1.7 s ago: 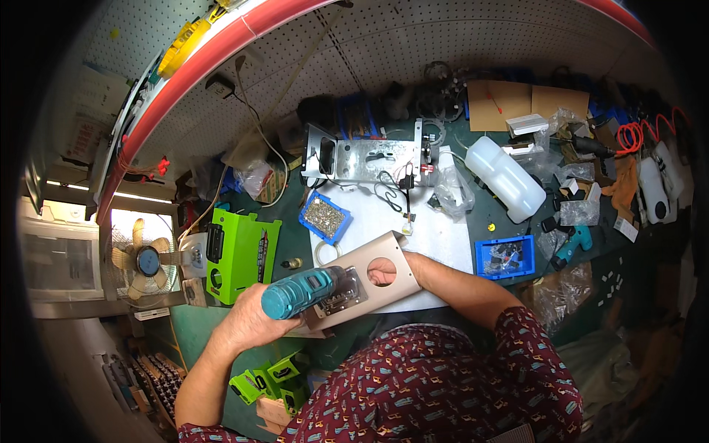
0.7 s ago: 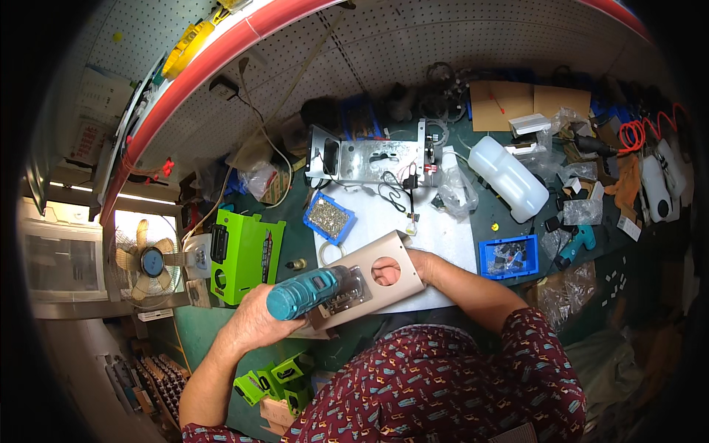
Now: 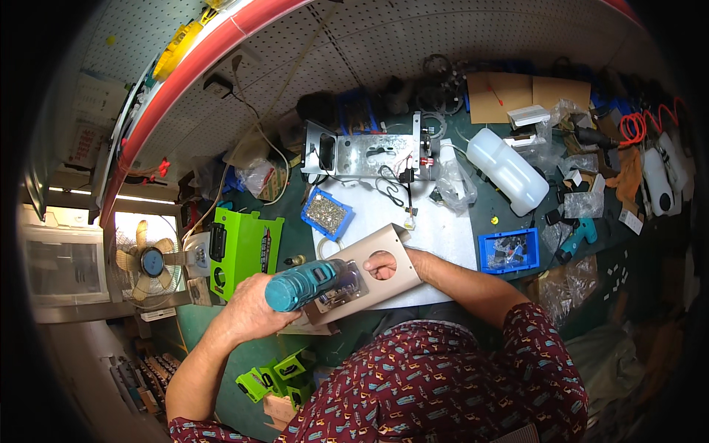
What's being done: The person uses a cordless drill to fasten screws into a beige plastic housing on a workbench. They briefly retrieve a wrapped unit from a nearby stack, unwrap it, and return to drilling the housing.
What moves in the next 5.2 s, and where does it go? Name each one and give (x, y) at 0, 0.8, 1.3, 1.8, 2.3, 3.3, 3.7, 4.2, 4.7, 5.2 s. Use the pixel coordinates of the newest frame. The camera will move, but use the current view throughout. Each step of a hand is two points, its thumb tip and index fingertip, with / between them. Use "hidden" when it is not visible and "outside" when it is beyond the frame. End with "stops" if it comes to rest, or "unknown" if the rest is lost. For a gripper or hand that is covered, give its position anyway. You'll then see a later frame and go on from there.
teal cordless drill: (302, 286) (294, 283) (300, 303) (304, 323) (293, 364) (284, 361) (278, 354) (278, 354) (274, 346) (263, 325)
left hand: (298, 315)/(294, 299) (301, 315)/(302, 286) (314, 328)/(309, 312) (319, 345)/(314, 330) (314, 380)/(309, 362) (300, 374)/(296, 361) (290, 368)/(287, 357) (291, 369)/(288, 358) (280, 363)/(273, 347) (269, 348)/(279, 325)
right hand: (367, 268)/(353, 266) (366, 267)/(363, 271) (492, 246)/(488, 245) (453, 238)/(446, 232) (351, 299)/(345, 299) (322, 319)/(322, 311) (351, 318)/(335, 304) stops

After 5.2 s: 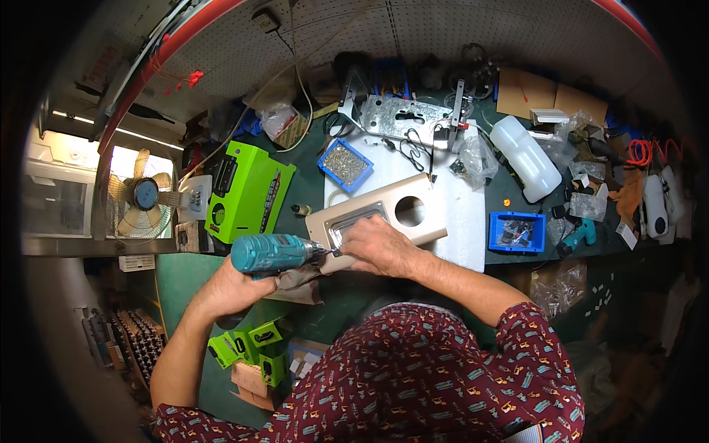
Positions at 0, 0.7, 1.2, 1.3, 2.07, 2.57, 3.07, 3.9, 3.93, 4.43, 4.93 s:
teal cordless drill: (274, 255) (271, 279) (272, 287) (278, 286) (274, 285) (265, 290) (267, 289) (271, 299) (273, 298) (278, 288) (278, 272)
left hand: (275, 284)/(292, 257) (283, 303)/(281, 279) (287, 310)/(283, 290) (292, 308)/(288, 288) (288, 306)/(285, 286) (284, 311)/(280, 295) (285, 309)/(281, 298) (284, 320)/(280, 305) (285, 320)/(281, 304) (289, 310)/(283, 288) (284, 298)/(287, 274)
right hand: (358, 268)/(345, 252) (345, 248)/(348, 244) (352, 236)/(346, 231) (357, 230)/(348, 226) (351, 237)/(340, 227) (341, 224)/(338, 220) (340, 219)/(337, 220) (336, 248)/(328, 240) (337, 248)/(328, 241) (348, 250)/(331, 248) (385, 248)/(382, 239)

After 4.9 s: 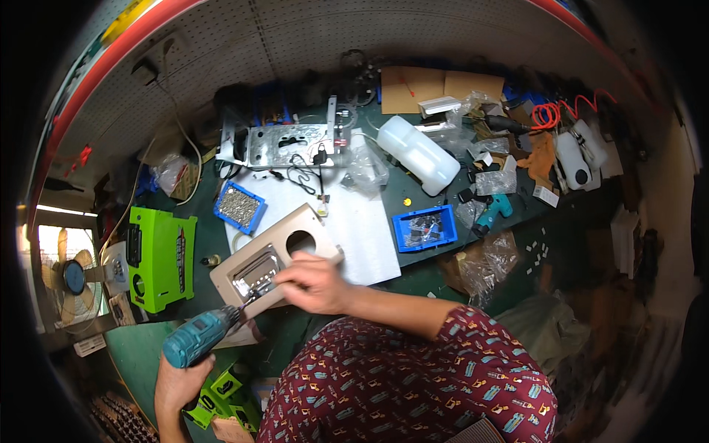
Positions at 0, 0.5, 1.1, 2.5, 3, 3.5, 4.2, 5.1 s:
teal cordless drill: (199, 337) (201, 340) (208, 342) (223, 353) stops
beige housing with round hole and metal handle: (275, 261) (276, 265) (276, 265) (288, 269) (292, 271) (292, 272) (292, 274) (272, 265)
left hand: (213, 360)/(208, 337) (215, 364)/(209, 346) (221, 362)/(211, 351) (236, 371)/(231, 372) (236, 373)/(230, 375) (228, 370)/(222, 372) (232, 369)/(225, 369) (233, 371)/(228, 367)
right hand: (287, 287)/(282, 280) (408, 233)/(409, 232) (411, 236)/(414, 233) (268, 281)/(262, 288) (265, 283)/(259, 291) (263, 281)/(254, 292) (258, 285)/(247, 298) (249, 266)/(229, 281)

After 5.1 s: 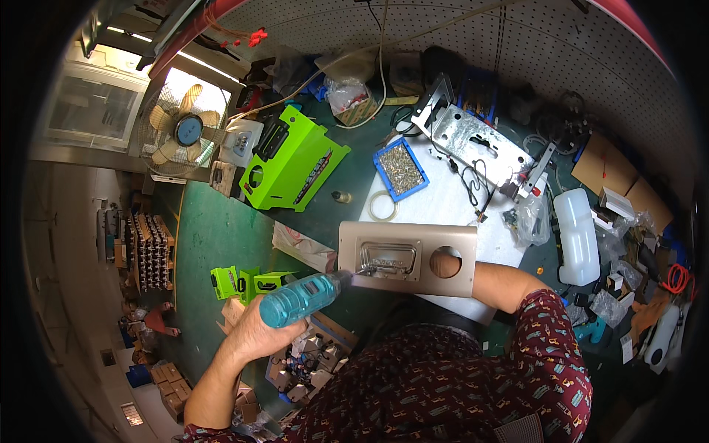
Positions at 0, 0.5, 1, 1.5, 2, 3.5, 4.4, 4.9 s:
teal cordless drill: (301, 299) (299, 295) (281, 284) (344, 295) (319, 313) (300, 284) (316, 292) (334, 287)
left hand: (304, 321)/(301, 314) (306, 320)/(305, 301) (288, 312)/(286, 292) (351, 328)/(351, 304) (333, 340)/(330, 319) (313, 309)/(315, 294) (323, 322)/(330, 305) (336, 311)/(344, 292)
right hand: (386, 244)/(357, 242) (387, 250)/(354, 243) (452, 269)/(445, 265) (523, 288)/(522, 288) (497, 238)/(496, 236) (405, 238)/(406, 236) (427, 289)/(424, 282) (426, 283)/(415, 274)

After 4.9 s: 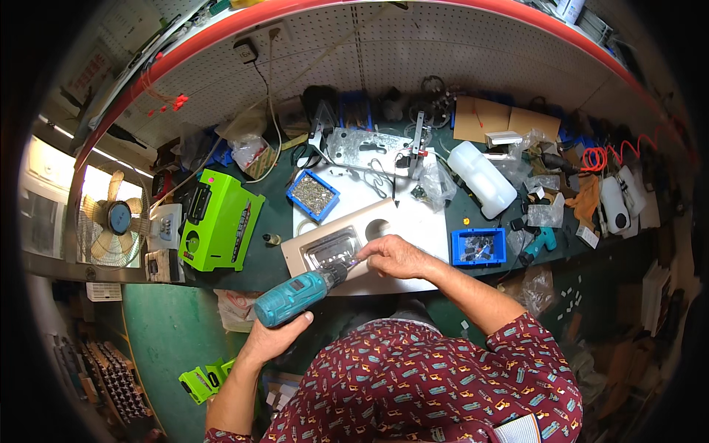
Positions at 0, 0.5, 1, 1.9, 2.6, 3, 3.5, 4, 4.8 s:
teal cordless drill: (297, 296) (305, 274) (320, 251) (321, 274) (330, 278) stops
left hand: (309, 317)/(307, 299) (314, 300)/(310, 283) (317, 278)/(337, 253) (321, 301)/(312, 286) (328, 307)/(321, 286) stops
right hand: (372, 261)/(360, 261) (374, 258)/(362, 256) (372, 257)/(358, 256) (463, 247)/(462, 247) (455, 244)/(455, 243) (362, 256)/(356, 257) (365, 248)/(346, 255) (365, 248)/(343, 255) (368, 254)/(352, 256)

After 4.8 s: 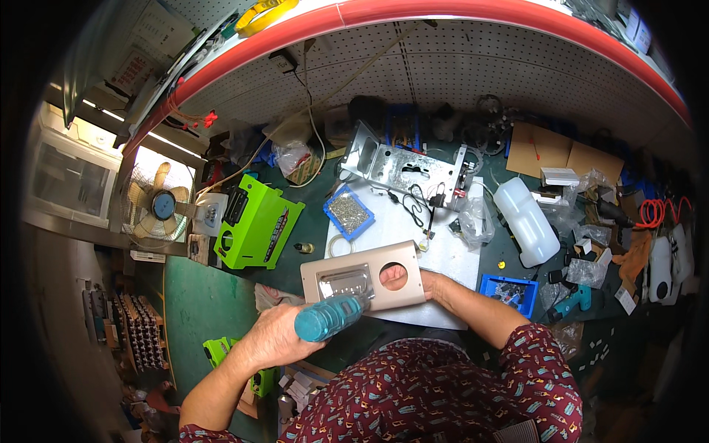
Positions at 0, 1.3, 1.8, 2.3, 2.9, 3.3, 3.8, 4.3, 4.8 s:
teal cordless drill: (330, 317) (328, 319) (327, 320) (328, 320) (328, 321) (325, 324) (274, 314) (309, 321) (289, 331)
left hand: (322, 345)/(318, 322) (324, 343)/(317, 330) (322, 348)/(317, 330) (322, 348)/(318, 328) (322, 348)/(318, 328) (323, 350)/(316, 336) (290, 335)/(286, 320) (323, 345)/(322, 329) (304, 353)/(306, 339)

